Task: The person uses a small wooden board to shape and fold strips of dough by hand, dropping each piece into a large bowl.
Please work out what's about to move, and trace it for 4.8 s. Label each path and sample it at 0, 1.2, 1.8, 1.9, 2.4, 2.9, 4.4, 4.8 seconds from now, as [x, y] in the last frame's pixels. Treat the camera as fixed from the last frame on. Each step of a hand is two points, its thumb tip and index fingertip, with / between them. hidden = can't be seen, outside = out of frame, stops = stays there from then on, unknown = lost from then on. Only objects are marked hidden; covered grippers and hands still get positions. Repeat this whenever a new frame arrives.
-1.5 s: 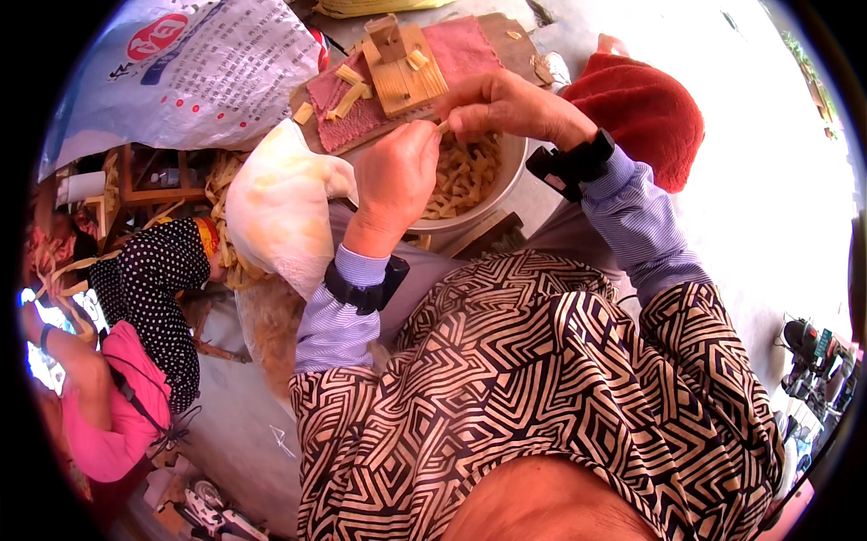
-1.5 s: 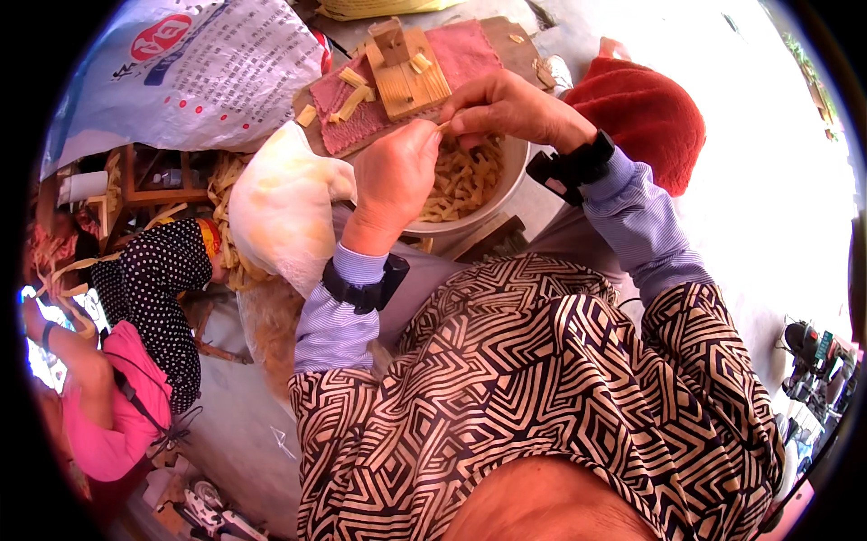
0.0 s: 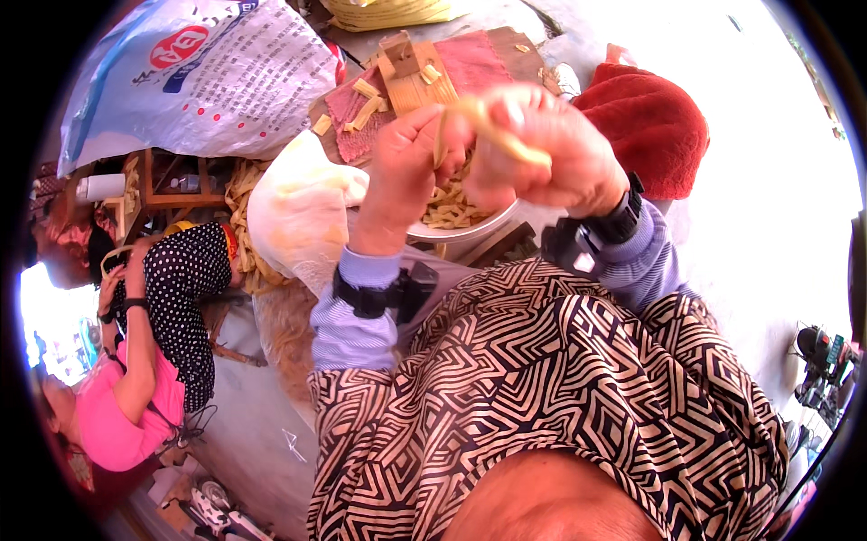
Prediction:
pale yellow dough strip: [477, 119] [471, 132] [475, 122] [477, 123] [483, 140] [475, 131] [374, 118] [444, 117]
left hand: [445, 113]/[470, 121] [455, 146]/[461, 157] [481, 146]/[488, 129] [483, 147]/[489, 137] [472, 152]/[474, 134] [475, 147]/[477, 153] [367, 101]/[376, 106] [451, 122]/[453, 116]
right hand: [496, 103]/[450, 130] [486, 113]/[485, 124] [477, 127]/[477, 119] [481, 128]/[484, 122] [481, 136]/[467, 154] [487, 125]/[484, 120] [451, 91]/[442, 101] [465, 129]/[464, 128]

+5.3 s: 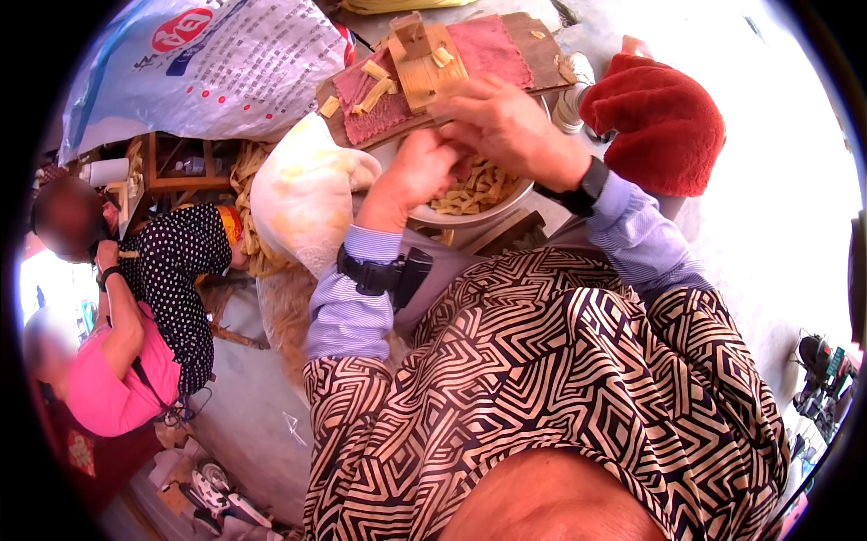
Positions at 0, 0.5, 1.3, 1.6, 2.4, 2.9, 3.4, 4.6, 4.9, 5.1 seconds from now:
pale yellow dough strip: [444, 124] [487, 112] [485, 133] [480, 119] [458, 98] [438, 80] [437, 117] [455, 103] [467, 116] [472, 124]
left hand: [461, 141]/[469, 154] [468, 122]/[480, 126] [484, 139]/[483, 115] [474, 125]/[481, 135] [440, 108]/[444, 113] [422, 87]/[414, 95] [435, 105]/[434, 124] [457, 121]/[466, 119] [473, 141]/[483, 146] [464, 136]/[467, 134]
right hand: [459, 121]/[453, 107] [478, 112]/[461, 120] [486, 127]/[469, 137] [491, 122]/[491, 112] [480, 85]/[471, 87] [462, 71]/[461, 69] [443, 82]/[438, 71] [473, 110]/[469, 112] [476, 111]/[479, 112] [476, 121]/[480, 126]

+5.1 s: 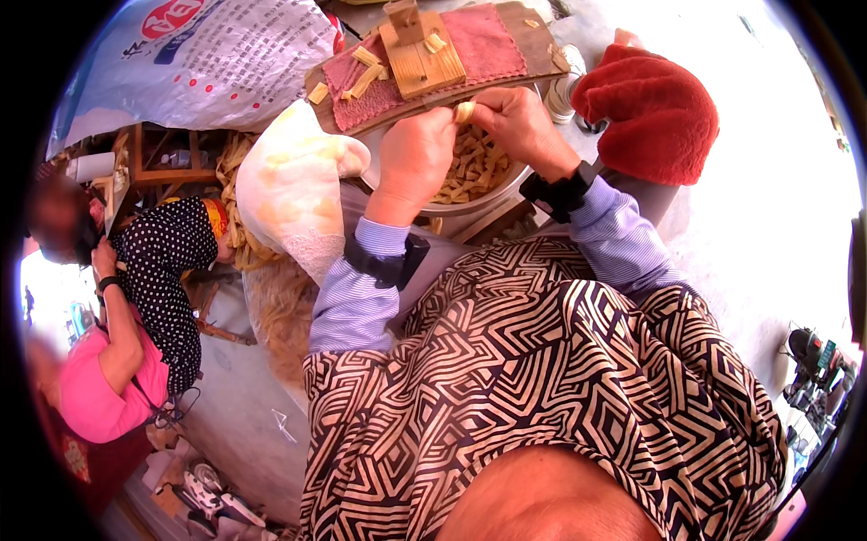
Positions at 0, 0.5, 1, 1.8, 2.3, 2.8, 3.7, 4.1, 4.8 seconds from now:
pale yellow dough strip: [463, 112] [468, 125] [481, 109] [477, 108] [475, 106] [462, 130] [477, 89] [478, 104] [481, 105]
left hand: [456, 124]/[458, 123] [468, 131]/[469, 107] [478, 125]/[495, 135] [462, 126]/[461, 119] [466, 128]/[467, 125] [452, 118]/[469, 117] [468, 106]/[454, 111] [476, 108]/[464, 116] [463, 103]/[459, 98]
right hand: [468, 109]/[472, 115] [468, 126]/[452, 126] [492, 90]/[488, 90] [504, 93]/[503, 84] [500, 104]/[484, 98] [501, 91]/[487, 69] [483, 90]/[472, 91] [478, 102]/[474, 106] [493, 103]/[470, 102]

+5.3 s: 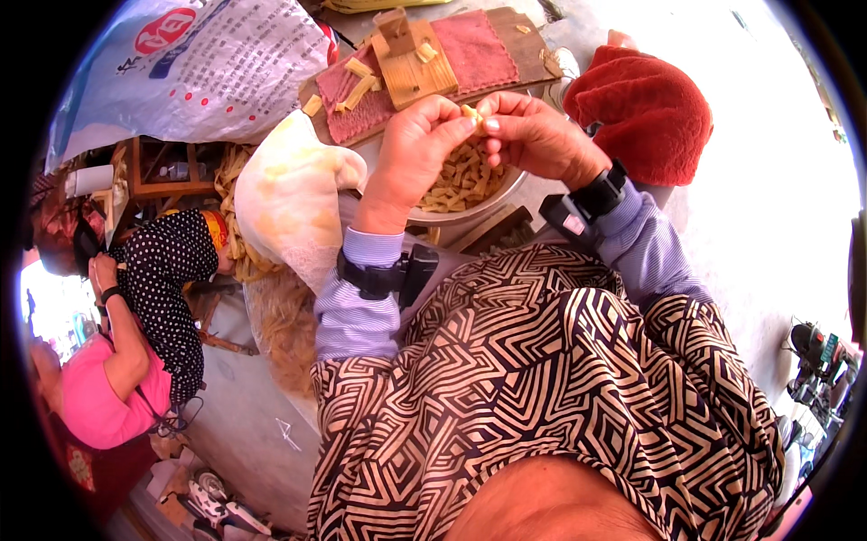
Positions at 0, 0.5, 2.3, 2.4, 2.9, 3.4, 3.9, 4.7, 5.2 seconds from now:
pale yellow dough strip: [473, 116] [455, 129] [441, 90] [442, 91] [482, 81] [439, 144] hidden hidden hidden
long pale yellow dough strip: hidden hidden hidden hidden hidden hidden hidden [449, 181] [340, 306]
left hand: [463, 122]/[461, 123] [419, 131]/[427, 138] [428, 91]/[423, 93] [421, 90]/[416, 91] [420, 118]/[418, 118] [428, 148]/[439, 140] [415, 160]/[413, 162] [441, 193]/[436, 189] [295, 375]/[296, 353]
right hand: [490, 115]/[482, 116] [486, 96]/[459, 111] [464, 79]/[458, 76] [465, 78]/[461, 74] [492, 64]/[458, 67] [451, 161]/[434, 140] [600, 443]/[565, 460] [480, 211]/[456, 169] [608, 249]/[596, 232]

